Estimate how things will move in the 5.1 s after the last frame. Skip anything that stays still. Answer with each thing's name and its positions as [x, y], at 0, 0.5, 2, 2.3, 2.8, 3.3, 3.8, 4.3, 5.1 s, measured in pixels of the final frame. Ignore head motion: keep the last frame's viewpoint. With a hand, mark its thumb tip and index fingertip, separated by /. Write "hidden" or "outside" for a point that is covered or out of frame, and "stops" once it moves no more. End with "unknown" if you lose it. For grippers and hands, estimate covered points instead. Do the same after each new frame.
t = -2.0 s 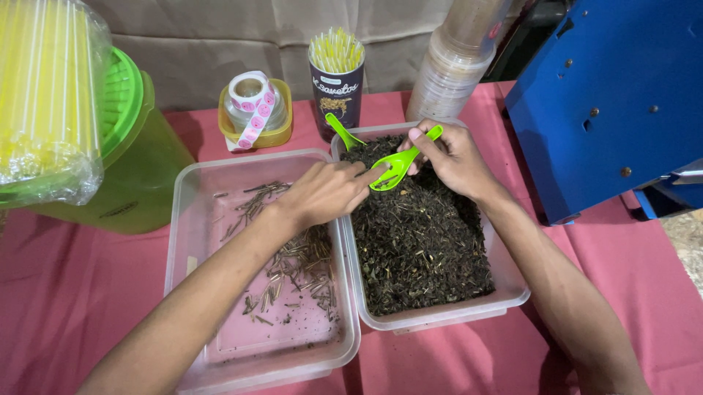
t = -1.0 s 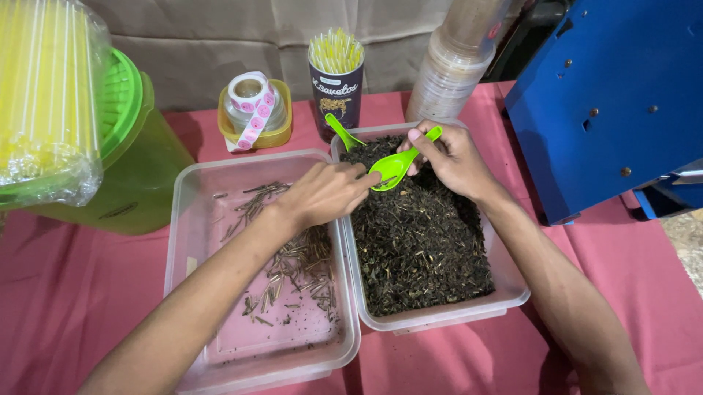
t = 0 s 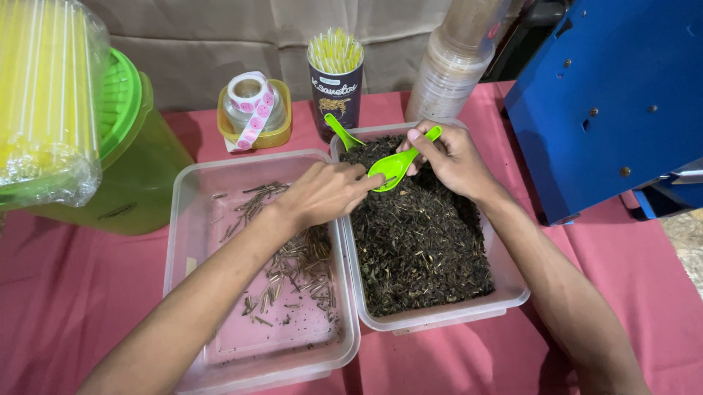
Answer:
left hand: [363, 187]/[383, 176] [364, 187]/[379, 179] [365, 188]/[382, 178] [363, 191]/[381, 184] [364, 194]/[370, 193] stops

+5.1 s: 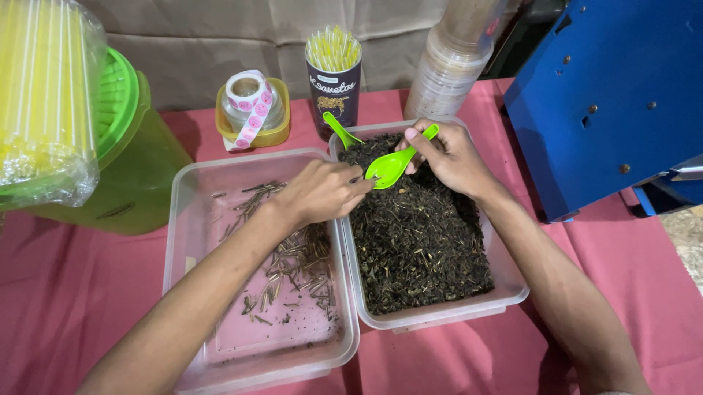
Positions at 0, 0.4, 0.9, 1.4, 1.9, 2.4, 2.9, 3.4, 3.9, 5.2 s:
left hand: [362, 194]/[365, 191] [361, 188]/[372, 186] [363, 192]/[366, 190] [362, 189]/[374, 181] [364, 193]/[379, 184] [362, 189]/[370, 184] [358, 186]/[370, 182] [370, 187]/[376, 179] [371, 185]/[377, 175] [362, 177]/[364, 176]

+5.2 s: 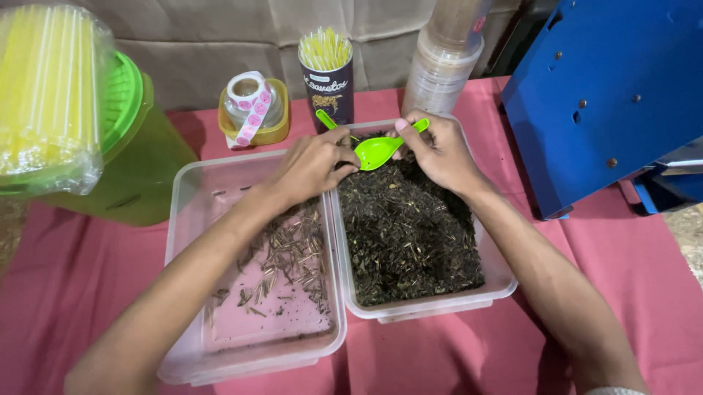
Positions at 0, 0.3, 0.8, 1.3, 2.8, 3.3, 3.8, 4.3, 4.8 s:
green plastic spoon: [389, 146] [364, 147] [284, 197] [284, 182] [438, 127] [407, 132] [435, 132] [425, 157] [419, 159]
left hand: [352, 172]/[355, 172] [328, 175]/[330, 173] [272, 222]/[270, 218] [269, 211]/[263, 200] [355, 153]/[366, 151] stops
right hand: [392, 122]/[389, 140] [369, 121]/[373, 142] [280, 193]/[288, 200] [288, 177]/[293, 182] [438, 135]/[433, 128] [407, 128]/[414, 136] [429, 116]/[440, 125] [409, 139]/[416, 149] [401, 146]/[415, 159]

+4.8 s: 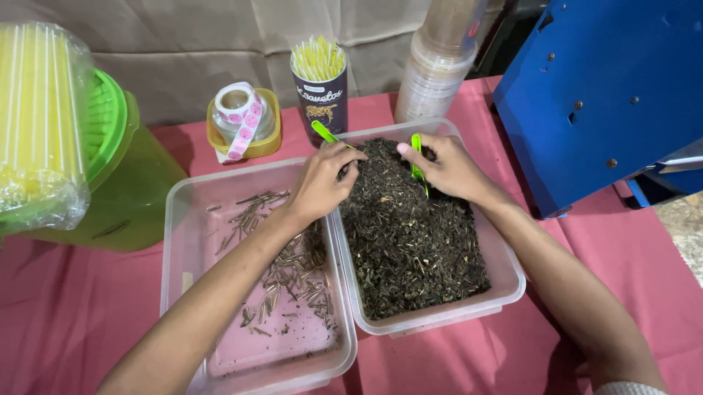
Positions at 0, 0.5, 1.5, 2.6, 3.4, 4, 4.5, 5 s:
green plastic spoon: [418, 167] [414, 169] [446, 167] [401, 211] [442, 140] [431, 149] [435, 144] [428, 144]
left hand: [355, 165]/[367, 162] [353, 163]/[366, 161] [355, 164]/[367, 162] [355, 165]/[366, 162] [354, 167]/[367, 157] [353, 163]/[368, 155] [358, 163]/[365, 160] [373, 173]/[376, 159]
right hand: [400, 155]/[415, 168] [404, 152]/[406, 169] [441, 130]/[455, 151] [416, 211]/[393, 211] [449, 134]/[451, 127] [439, 127]/[439, 146] [446, 119]/[455, 136] [432, 124]/[432, 136]

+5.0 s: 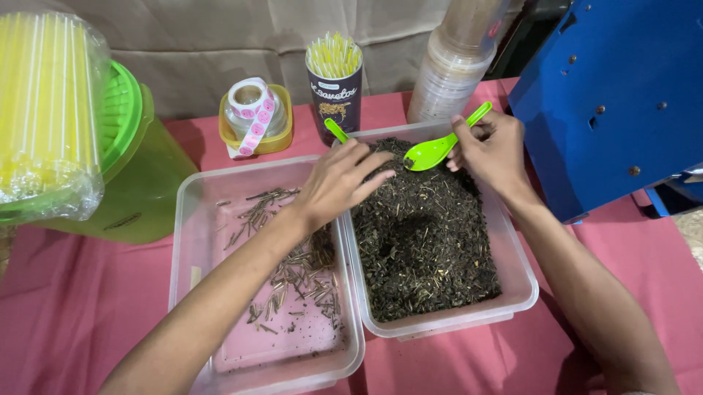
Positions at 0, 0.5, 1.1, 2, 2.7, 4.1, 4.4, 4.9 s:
green plastic spoon: [443, 145] [429, 156] [432, 148] [445, 146] [417, 138] [446, 292] [420, 277] [420, 226]
left hand: [386, 173]/[389, 159] [387, 184]/[395, 178] [382, 186]/[395, 176] [382, 184]/[390, 176] [375, 167]/[383, 158] [375, 161]/[378, 158] stops
right hand: [448, 125]/[447, 138] [441, 133]/[439, 146] [445, 130]/[441, 140] [441, 151]/[445, 149] [421, 151]/[414, 141] [453, 311]/[439, 307] [428, 272]/[414, 282] [426, 232]/[409, 233]

